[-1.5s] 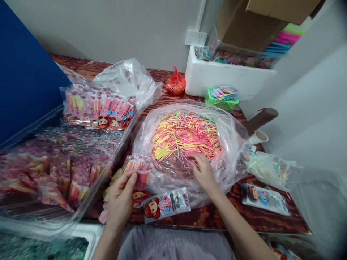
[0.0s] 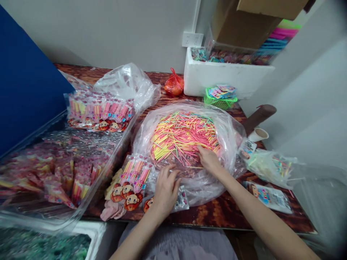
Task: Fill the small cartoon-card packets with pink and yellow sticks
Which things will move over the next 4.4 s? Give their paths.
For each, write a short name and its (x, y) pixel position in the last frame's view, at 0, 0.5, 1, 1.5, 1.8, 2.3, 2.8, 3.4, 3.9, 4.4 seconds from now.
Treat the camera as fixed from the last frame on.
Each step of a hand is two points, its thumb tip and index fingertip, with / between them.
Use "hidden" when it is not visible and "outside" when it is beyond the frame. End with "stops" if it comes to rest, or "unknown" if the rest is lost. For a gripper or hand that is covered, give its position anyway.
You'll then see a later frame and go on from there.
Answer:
empty cartoon-card packet: (167, 201) (167, 201) (169, 200) (167, 200) (169, 197) (166, 193) (166, 192) (171, 192) (171, 197) (170, 197)
small bunch of pink sticks: hidden (193, 165) (194, 169) (194, 170) (194, 170) (192, 157) (191, 161) (196, 158) (185, 158) (185, 163)
left hand: (178, 178)/(181, 173) (197, 175)/(196, 156) (173, 193)/(171, 188) (173, 190)/(171, 192) (172, 184)/(175, 184) (171, 176)/(174, 177) (170, 178)/(173, 175) (170, 177)/(174, 178) (169, 176)/(173, 178) (167, 177)/(170, 180)
right hand: (200, 153)/(197, 153) (189, 168)/(183, 165) (190, 169)/(186, 171) (191, 170)/(187, 171) (190, 170)/(187, 172) (192, 153)/(188, 154) (186, 160)/(181, 160) (196, 155)/(193, 155) (185, 155)/(184, 155) (184, 159)/(182, 162)

